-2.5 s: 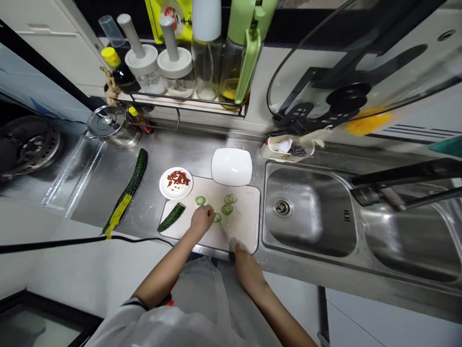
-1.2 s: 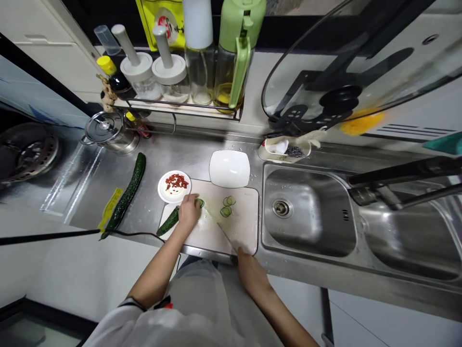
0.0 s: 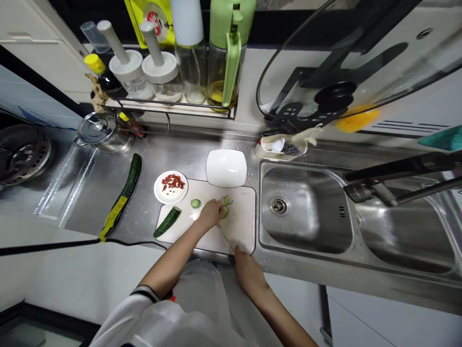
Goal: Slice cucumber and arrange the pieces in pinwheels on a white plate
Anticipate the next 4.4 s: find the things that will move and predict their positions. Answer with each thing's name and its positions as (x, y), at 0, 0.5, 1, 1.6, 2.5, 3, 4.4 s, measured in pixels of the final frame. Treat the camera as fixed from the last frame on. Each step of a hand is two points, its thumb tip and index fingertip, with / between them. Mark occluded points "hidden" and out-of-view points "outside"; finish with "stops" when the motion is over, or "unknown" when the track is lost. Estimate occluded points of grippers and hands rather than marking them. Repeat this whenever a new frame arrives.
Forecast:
cucumber slice: (223, 211) (220, 215) (211, 215) (211, 215) (211, 215) (198, 203) (195, 203)
left hand: (221, 215)/(222, 211) (217, 212)/(220, 213) (206, 214)/(208, 216) (205, 214)/(207, 214) (205, 214)/(207, 215) (193, 204)/(194, 205) (224, 211)/(224, 206)
right hand: (245, 259)/(236, 255) (245, 259)/(236, 253) (242, 254)/(234, 249) (235, 246)/(228, 240) (242, 258)/(234, 253) stops

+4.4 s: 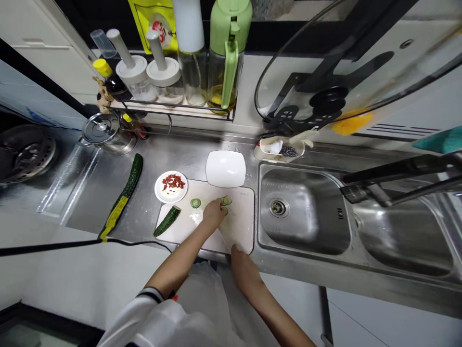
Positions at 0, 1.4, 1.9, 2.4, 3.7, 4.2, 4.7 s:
cucumber slice: (223, 209) (213, 217) (214, 216) (214, 217) (196, 203) stops
left hand: (223, 210)/(223, 206) (208, 214)/(210, 216) (208, 214)/(210, 216) (209, 215)/(211, 217) (216, 202)/(215, 196) (224, 201)/(224, 198) (225, 202)/(225, 202)
right hand: (242, 257)/(234, 253) (238, 249)/(232, 244) (236, 248)/(230, 243) (241, 259)/(234, 257) (245, 259)/(237, 256) (245, 257)/(237, 254) (244, 256)/(237, 253)

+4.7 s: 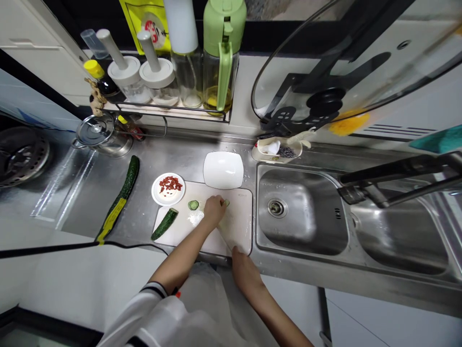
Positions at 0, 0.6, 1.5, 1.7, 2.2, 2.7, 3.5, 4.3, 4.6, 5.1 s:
cucumber slice: (224, 202) (217, 209) (212, 220) (213, 220) (212, 220) (212, 219) (195, 205) stops
left hand: (223, 204)/(223, 204) (217, 213)/(220, 212) (206, 218)/(210, 219) (206, 218)/(210, 218) (207, 218)/(210, 218) (206, 218)/(209, 218) (189, 205)/(192, 203) (219, 205)/(219, 203) (219, 207)/(222, 205) (216, 213)/(221, 211)
right hand: (242, 258)/(235, 255) (246, 264)/(237, 260) (240, 253)/(232, 250) (240, 253)/(232, 249) (237, 249)/(231, 247) (245, 259)/(237, 255) (244, 260)/(236, 258) (244, 260)/(236, 258) (243, 259)/(236, 257) (249, 266)/(240, 262)

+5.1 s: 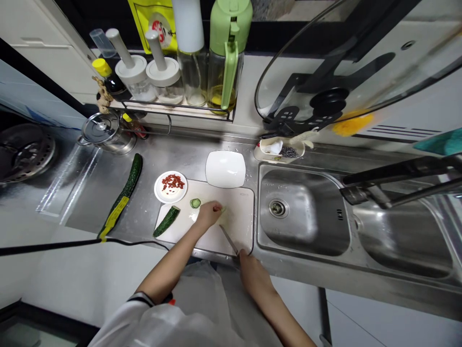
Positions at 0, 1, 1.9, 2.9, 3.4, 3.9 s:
kitchen knife with black handle: (232, 244) (230, 235) (227, 232) (232, 241) (239, 229) (248, 221)
cucumber slice: (222, 209) (217, 216) (216, 216) (197, 202) stops
left hand: (218, 212)/(222, 209) (211, 214)/(215, 209) (210, 214)/(214, 210) (190, 203)/(191, 200) (194, 206)/(195, 201) (201, 217)/(202, 211)
right hand: (251, 264)/(241, 260) (247, 254)/(238, 248) (243, 246)/(235, 242) (252, 260)/(242, 252) (246, 254)/(244, 236) (245, 238)/(249, 226)

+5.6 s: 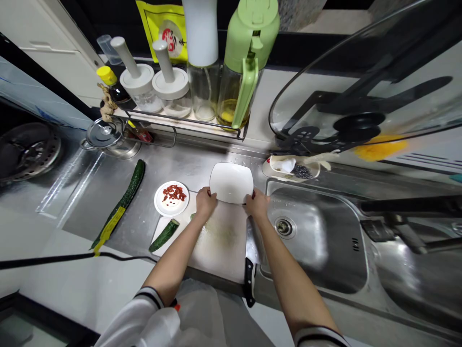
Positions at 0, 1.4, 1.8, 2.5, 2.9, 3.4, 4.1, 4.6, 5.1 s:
white squarish plate: (232, 183) (224, 232) stops
cucumber slice: (193, 216) (193, 216) (193, 216) (196, 220) (219, 238) (220, 238) (226, 226) (227, 218) (228, 218)
left hand: (214, 194)/(213, 194) (202, 242)/(200, 237) (190, 222)/(191, 214) (195, 222)/(195, 221) (219, 236)/(220, 233) (220, 228)/(219, 237) (225, 223)/(225, 221) (224, 210)/(225, 209) (224, 209)/(225, 208)
right hand: (251, 196)/(250, 192) (240, 248)/(248, 246) (239, 249)/(247, 247) (243, 247)/(252, 239) (225, 238)/(221, 233) (226, 240)/(224, 241) (230, 232)/(228, 233) (229, 219)/(232, 220) (231, 226)/(230, 223)

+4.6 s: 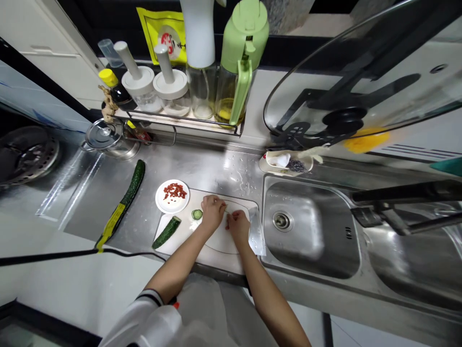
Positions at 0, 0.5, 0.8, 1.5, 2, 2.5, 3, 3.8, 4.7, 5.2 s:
cucumber slice: (196, 214) (196, 214) (196, 214) (196, 214) (196, 214) (197, 214) (218, 229) (225, 230) (227, 213) (228, 212)
left hand: (224, 206)/(225, 205) (224, 205)/(226, 204) (224, 204)/(226, 203) (215, 207)/(217, 203) (194, 218)/(197, 213) (194, 218)/(197, 216) (217, 228)/(219, 225) (224, 227)/(225, 225) (220, 212)/(222, 212) (221, 212)/(223, 210)
right hand: (230, 214)/(232, 215) (232, 220)/(230, 218) (231, 227)/(226, 217) (231, 229)/(228, 220) (230, 235)/(227, 227) (229, 237)/(225, 230) (222, 227)/(219, 226) (228, 232)/(226, 233) (233, 210)/(232, 212) (233, 207)/(233, 209)

